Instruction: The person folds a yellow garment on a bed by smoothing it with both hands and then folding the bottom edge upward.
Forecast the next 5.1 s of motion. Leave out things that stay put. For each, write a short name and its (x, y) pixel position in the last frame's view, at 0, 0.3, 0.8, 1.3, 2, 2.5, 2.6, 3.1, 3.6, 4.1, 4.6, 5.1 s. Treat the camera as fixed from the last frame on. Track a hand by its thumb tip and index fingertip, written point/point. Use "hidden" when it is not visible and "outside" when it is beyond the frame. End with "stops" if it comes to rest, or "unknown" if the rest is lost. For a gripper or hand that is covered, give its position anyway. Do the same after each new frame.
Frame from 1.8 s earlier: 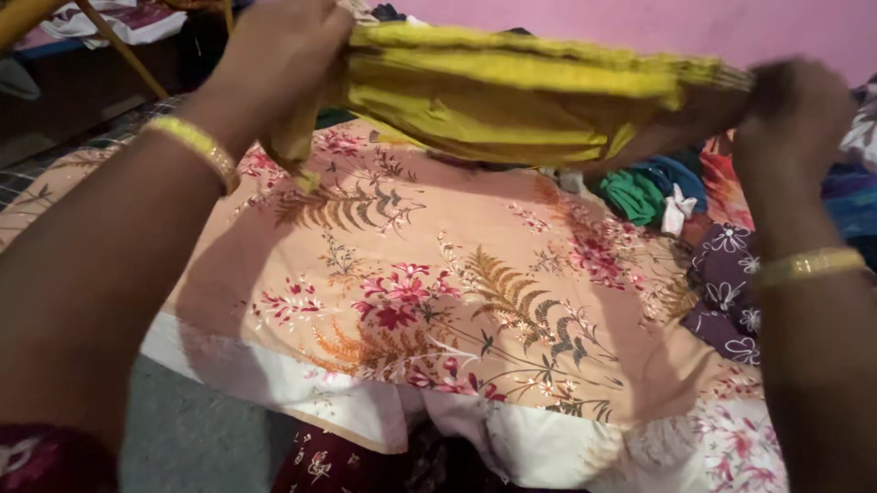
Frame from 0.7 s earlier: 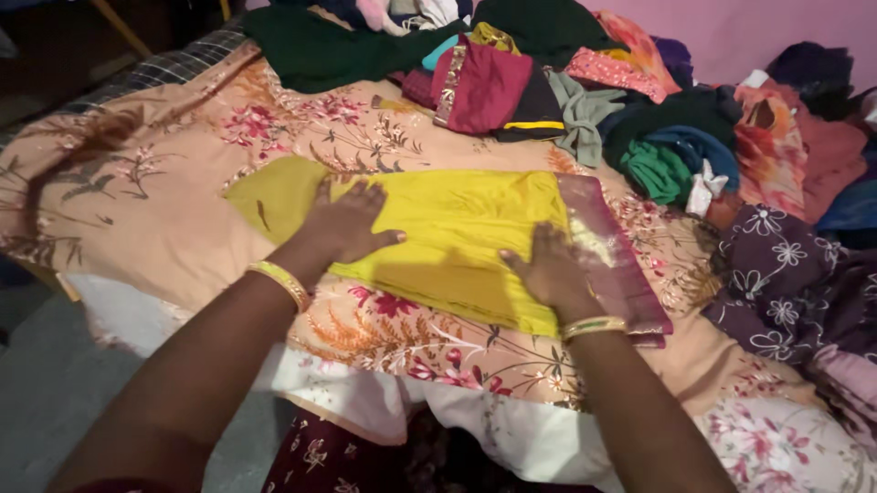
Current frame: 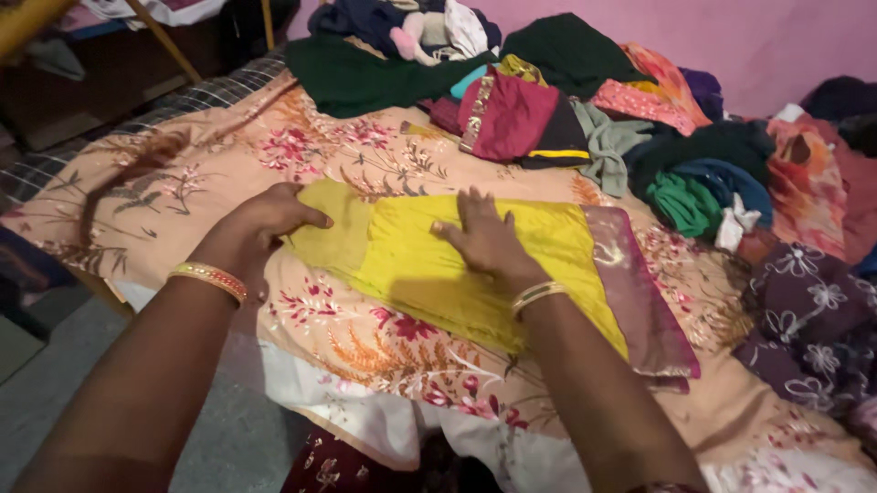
left hand: (327, 223)/(317, 203) (244, 195)/(244, 172) (312, 211)/(298, 203) (264, 207)/(251, 172) (462, 257)/(432, 205) (456, 249)/(427, 201) (457, 250)/(426, 201) (455, 270)/(438, 220) (404, 307)/(403, 246) (401, 284)/(378, 230) (472, 297)/(463, 247) (454, 328)/(461, 298)
right hand: (440, 226)/(470, 191) (513, 240)/(545, 215) (445, 219)/(472, 187) (577, 247)/(599, 231) (539, 225)/(571, 210) (574, 246)/(627, 247) (578, 257)/(632, 257) (578, 287)/(624, 278) (525, 311)/(567, 276) (570, 312)/(614, 292) (473, 294)/(504, 259) (512, 339)/(510, 325)

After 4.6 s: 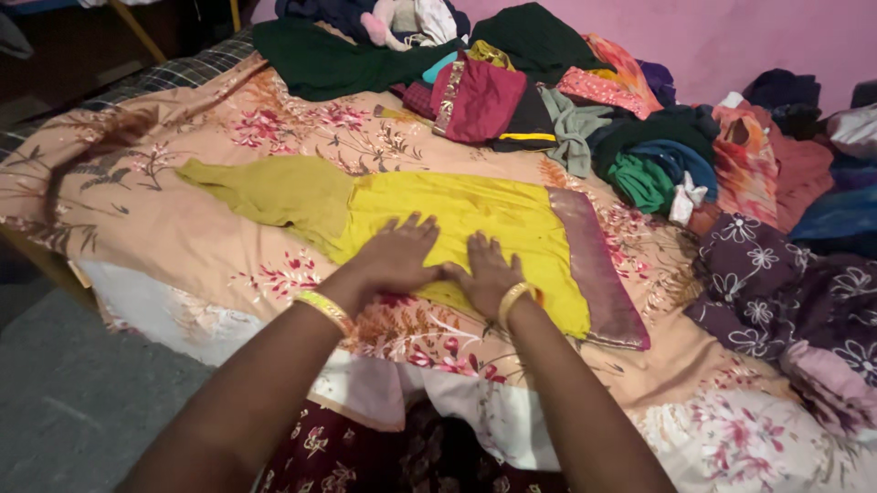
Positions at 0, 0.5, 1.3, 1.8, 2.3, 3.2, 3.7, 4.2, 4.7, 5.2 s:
left hand: (445, 269)/(435, 223) (429, 295)/(434, 269) (462, 259)/(453, 251) (440, 264)/(423, 219) (441, 274)/(432, 234) (459, 265)/(442, 246) (464, 283)/(446, 235) (424, 282)/(400, 221) (414, 268)/(388, 211) (458, 273)/(453, 236)
right hand: (445, 267)/(474, 234) (483, 304)/(481, 292) (471, 256)/(472, 234) (495, 273)/(530, 246) (503, 293)/(511, 281) (488, 262)/(524, 227) (458, 282)/(492, 245) (502, 284)/(544, 251) (549, 280)/(590, 263) (451, 290)/(479, 246)

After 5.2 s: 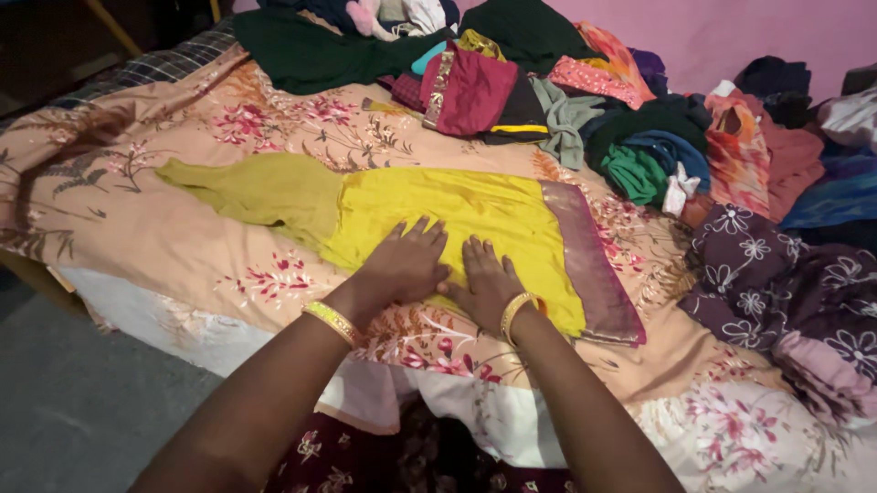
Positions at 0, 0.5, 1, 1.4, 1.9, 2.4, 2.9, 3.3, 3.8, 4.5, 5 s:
left hand: (447, 270)/(441, 232) (410, 262)/(387, 212) (394, 251)/(366, 200) (457, 259)/(449, 216) (429, 263)/(410, 214) (385, 246)/(363, 195) (458, 264)/(445, 218) (399, 255)/(382, 208) (418, 237)/(399, 188) (401, 235)/(374, 187) (449, 220)/(436, 181)
right hand: (440, 287)/(468, 241) (506, 283)/(545, 249) (528, 273)/(566, 251) (442, 277)/(468, 224) (479, 287)/(511, 244) (563, 282)/(596, 257) (451, 282)/(474, 229) (511, 286)/(538, 246) (516, 251)/(548, 211) (529, 254)/(559, 226) (424, 198)/(440, 175)

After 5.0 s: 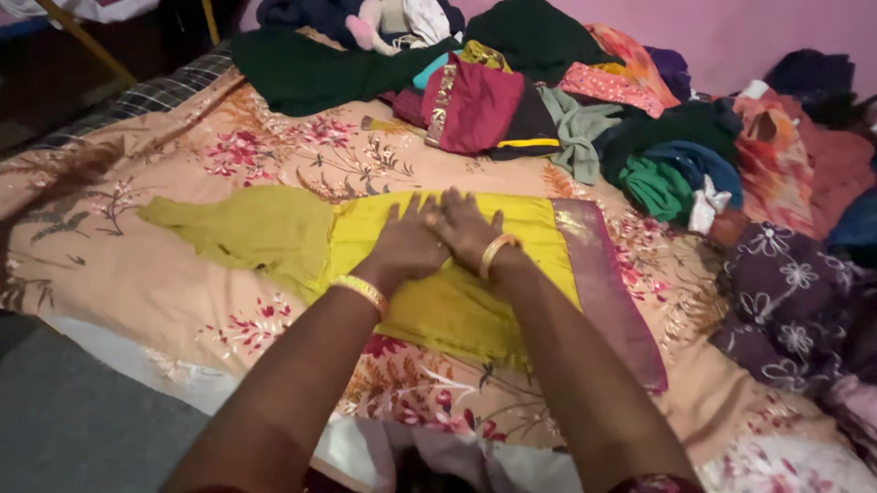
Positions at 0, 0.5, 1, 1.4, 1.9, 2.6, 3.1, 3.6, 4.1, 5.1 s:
yellow dress with pink-gold border: (415, 264) (415, 264) (415, 264) (415, 264) (415, 264) (415, 264) (415, 264) (413, 264) (407, 226) (404, 230)
left hand: (456, 245)/(442, 201) (418, 239)/(385, 189) (461, 239)/(434, 188) (436, 230)/(405, 187) (422, 231)/(390, 187) (411, 261)/(379, 211) (371, 332)/(375, 254) (320, 282)/(337, 266) (333, 200)/(347, 184) (430, 235)/(414, 195)
right hand: (428, 222)/(446, 194) (516, 229)/(548, 200) (458, 217)/(483, 186) (498, 212)/(534, 195) (540, 226)/(590, 219) (558, 290)/(609, 274) (577, 387)/(600, 328) (607, 386)/(581, 348) (610, 222)/(617, 208) (416, 230)/(435, 198)

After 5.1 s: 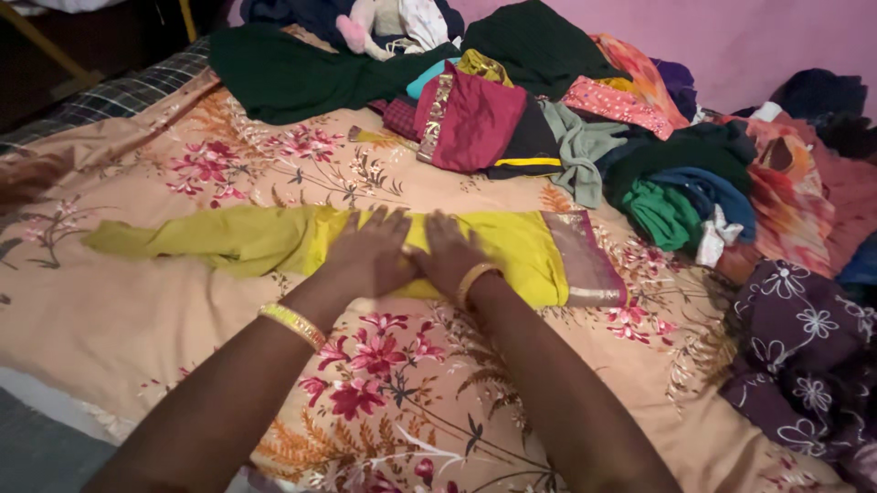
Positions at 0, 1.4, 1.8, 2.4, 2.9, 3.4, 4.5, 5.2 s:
left hand: (423, 260)/(407, 214) (445, 291)/(440, 293) (444, 288)/(444, 288) (461, 301)/(462, 296) (432, 307)/(417, 244) (410, 280)/(390, 224) (330, 245)/(312, 211) (356, 243)/(358, 236)
right hand: (409, 251)/(429, 215) (609, 261)/(616, 284) (606, 263)/(618, 274) (574, 295)/(553, 267) (557, 312)/(566, 258) (415, 261)/(445, 218) (527, 241)/(542, 230) (453, 252)/(470, 228)

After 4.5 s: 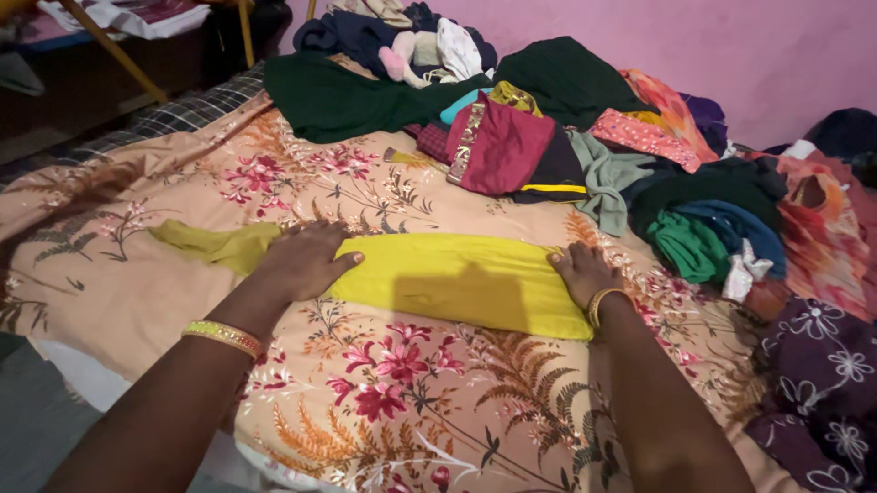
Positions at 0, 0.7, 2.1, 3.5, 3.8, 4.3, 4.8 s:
left hand: (361, 255)/(347, 223) (387, 255)/(388, 248) (451, 272)/(434, 228) (474, 287)/(451, 237) (420, 277)/(390, 229) (347, 259)/(326, 228) (347, 258)/(327, 236)
right hand: (552, 261)/(568, 251) (478, 268)/(495, 245) (423, 281)/(429, 236) (554, 258)/(581, 239) (562, 266)/(596, 246) (575, 288)/(610, 269) (594, 307)/(619, 303)

